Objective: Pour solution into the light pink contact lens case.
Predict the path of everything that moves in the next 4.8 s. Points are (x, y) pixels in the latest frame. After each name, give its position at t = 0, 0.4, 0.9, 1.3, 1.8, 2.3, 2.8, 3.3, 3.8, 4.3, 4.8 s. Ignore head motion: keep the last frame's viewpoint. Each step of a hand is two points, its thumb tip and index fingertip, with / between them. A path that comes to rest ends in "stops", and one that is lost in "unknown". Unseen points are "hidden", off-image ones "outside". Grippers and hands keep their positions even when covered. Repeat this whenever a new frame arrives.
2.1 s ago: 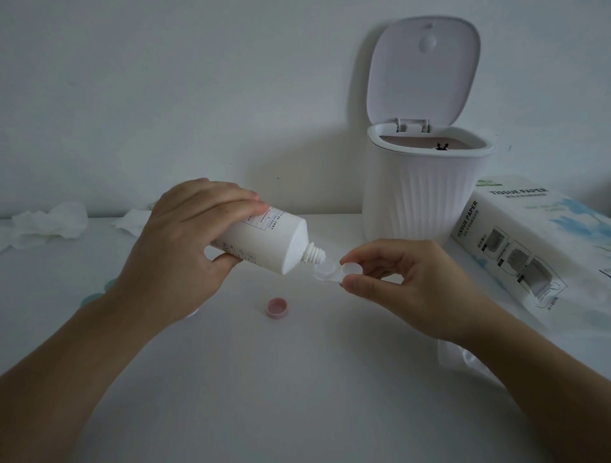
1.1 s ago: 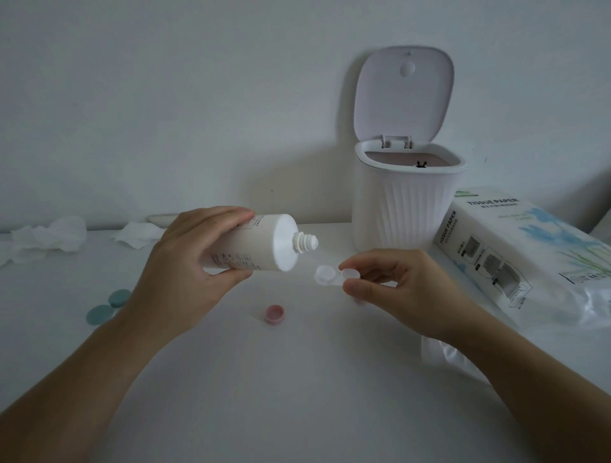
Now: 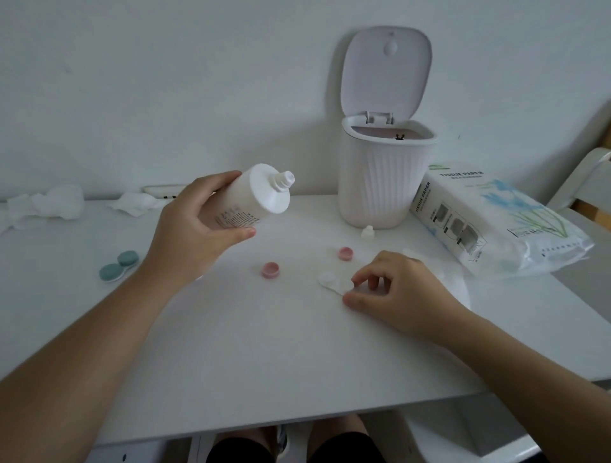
white solution bottle: (245, 199) (245, 200) (245, 203) (247, 209) (251, 219) (260, 231) (261, 231) (261, 232) (261, 232) (261, 232) (258, 226)
translucent contact lens case base: (337, 284) (326, 288) (317, 282) (317, 280) (325, 263) (332, 255) stops
left hand: (251, 233)/(238, 177) (251, 233)/(237, 177) (252, 237)/(240, 180) (251, 240)/(244, 186) (249, 248)/(253, 191) (252, 246)/(260, 203) (254, 240)/(262, 204) (254, 240)/(263, 204) (258, 239)/(264, 205) (257, 240)/(265, 205) (253, 247)/(261, 201)
right hand: (345, 296)/(351, 286) (328, 299)/(333, 297) (318, 283)/(322, 277) (326, 285)/(323, 263) (332, 271)/(333, 265) (337, 263)/(335, 253) (335, 263)/(334, 254) (335, 265)/(333, 256) (334, 264)/(333, 255) stops

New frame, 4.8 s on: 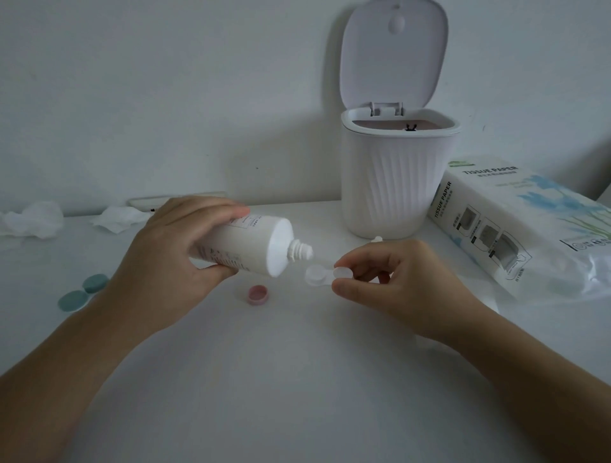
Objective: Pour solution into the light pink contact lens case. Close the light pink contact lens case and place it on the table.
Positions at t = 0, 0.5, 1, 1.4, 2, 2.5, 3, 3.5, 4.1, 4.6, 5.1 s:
white solution bottle: (243, 242) (218, 217) (220, 220) (218, 220) (213, 207) stops
translucent contact lens case base: (328, 276) (325, 281) (324, 298) (321, 303) (318, 310) (312, 314) (314, 315) (305, 303) (298, 298) (302, 301) (301, 295)
light pink lens case cap: hidden hidden (346, 269) (346, 269) (346, 269) (346, 269) (347, 267) (334, 260) (314, 289) (318, 297) (317, 290)
left hand: (236, 267)/(242, 213) (235, 244)/(205, 186) (230, 234)/(215, 197) (210, 214)/(165, 186) (317, 317)/(312, 281) (316, 327)/(313, 303) (315, 325)/(311, 312) (306, 313)/(300, 302) (301, 309)/(295, 298) (306, 313)/(304, 293) (299, 309)/(300, 290)
right hand: (334, 284)/(335, 276) (333, 289)/(333, 277) (331, 303)/(330, 292) (328, 307)/(323, 293) (325, 319)/(316, 293) (339, 283)/(333, 256) (333, 274)/(340, 268) (332, 260)/(324, 251) (317, 297)/(298, 277) (317, 306)/(302, 290) (322, 305)/(300, 274)

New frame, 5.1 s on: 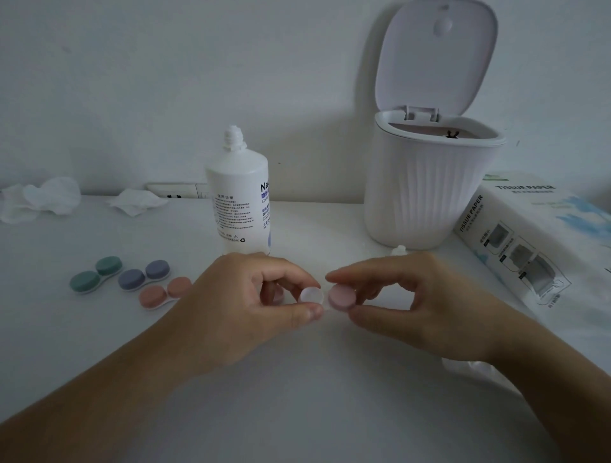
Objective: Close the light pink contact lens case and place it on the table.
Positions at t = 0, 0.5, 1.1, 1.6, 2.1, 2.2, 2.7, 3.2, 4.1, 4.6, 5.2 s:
translucent contact lens case base: (325, 300) (324, 296) (322, 293) (322, 291) (325, 290) (331, 287) stops
light pink lens case cap: (342, 296) (340, 293) (338, 290) (338, 291) (341, 287) (347, 283) (348, 287) (349, 287) (344, 288) stops
light pink lens case cap: (277, 295) (277, 295) (277, 295) (277, 295) (277, 295) (277, 295) (277, 295) (282, 262) (316, 285) stops
left hand: (324, 315)/(323, 294) (322, 310)/(321, 292) (328, 308)/(320, 290) (325, 306)/(319, 289) (322, 315)/(321, 284) (324, 325)/(317, 273) (296, 306)/(299, 258) (291, 282)/(296, 254) (334, 296)/(315, 280) (325, 296)/(317, 280) (325, 293)/(302, 277)
right hand: (346, 313)/(324, 277) (332, 314)/(339, 283) (334, 307)/(322, 273) (329, 311)/(326, 287) (334, 302)/(329, 283) (337, 297)/(335, 281) (340, 303)/(336, 286) (341, 301)/(337, 287) (336, 302)/(331, 285) stops

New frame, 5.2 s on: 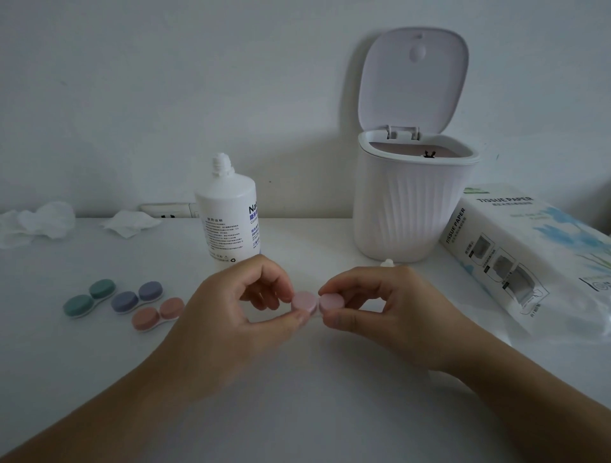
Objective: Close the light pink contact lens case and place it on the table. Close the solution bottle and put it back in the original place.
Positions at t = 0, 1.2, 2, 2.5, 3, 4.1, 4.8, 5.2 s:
white solution bottle: (228, 217) (228, 217) (228, 217) (228, 217) (228, 217) (228, 217) (228, 217) (242, 231)
translucent contact lens case base: (318, 306) (316, 309) (313, 314) (311, 319) (312, 319) (198, 342) (192, 335) (192, 335)
light pink lens case cap: (331, 303) (330, 303) (327, 308) (326, 314) (326, 312) (211, 334) (206, 327) (206, 327)
light pink lens case cap: (304, 302) (302, 306) (299, 310) (296, 315) (297, 317) (183, 337) (176, 335) (176, 335)
small white bottle cap: (388, 263) (388, 263) (388, 263) (388, 263) (388, 263) (387, 264) (362, 248) (352, 238)
left hand: (311, 311)/(290, 296) (310, 328)/(312, 276) (314, 323)/(312, 308) (311, 333)/(308, 313) (311, 338)/(305, 316) (202, 336)/(175, 348) (246, 266)/(215, 212) (266, 258)/(251, 220)
right hand: (324, 317)/(318, 300) (322, 318)/(316, 300) (321, 322)/(313, 306) (320, 332)/(312, 311) (322, 330)/(316, 309) (383, 264)/(408, 285) (359, 252)/(356, 255) (345, 248)/(344, 237)

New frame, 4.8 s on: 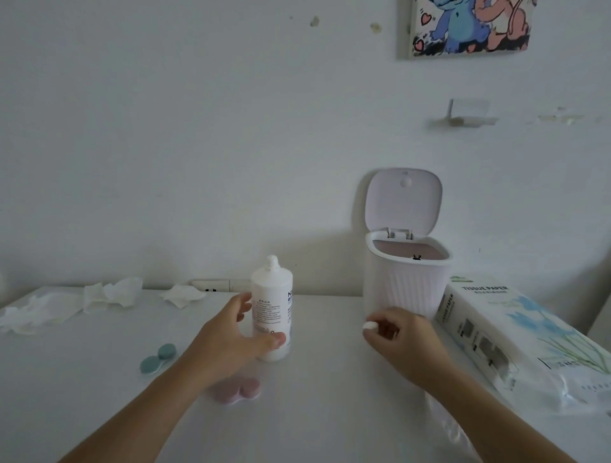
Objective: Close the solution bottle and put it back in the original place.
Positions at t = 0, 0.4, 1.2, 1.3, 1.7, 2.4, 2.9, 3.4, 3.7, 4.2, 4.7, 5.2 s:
white solution bottle: (272, 311) (285, 312) (309, 333) (309, 333) (313, 345) (315, 340) (318, 341) (317, 345) (325, 351) (330, 350) (330, 339) (297, 308)
small white bottle cap: (370, 327) (363, 318) (360, 314) (361, 315) (365, 336) (370, 331) (367, 329) (362, 332) hidden hidden hidden (332, 279)
left hand: (284, 338)/(259, 292) (299, 332)/(287, 301) (314, 378)/(310, 314) (314, 380)/(309, 304) (314, 390)/(310, 323) (316, 383)/(312, 320) (322, 384)/(314, 318) (320, 390)/(313, 322) (326, 389)/(320, 325) (335, 392)/(327, 324) (333, 371)/(321, 315) (304, 343)/(283, 299)
right hand: (368, 329)/(366, 331) (357, 325)/(356, 317) (364, 326)/(355, 310) (363, 327)/(355, 310) (363, 317)/(378, 353) (377, 305)/(371, 352) (369, 319)/(376, 348) (369, 324)/(373, 347) (373, 321)/(395, 358) (371, 314)/(398, 352) (371, 310)/(394, 345) (363, 343)/(404, 345)

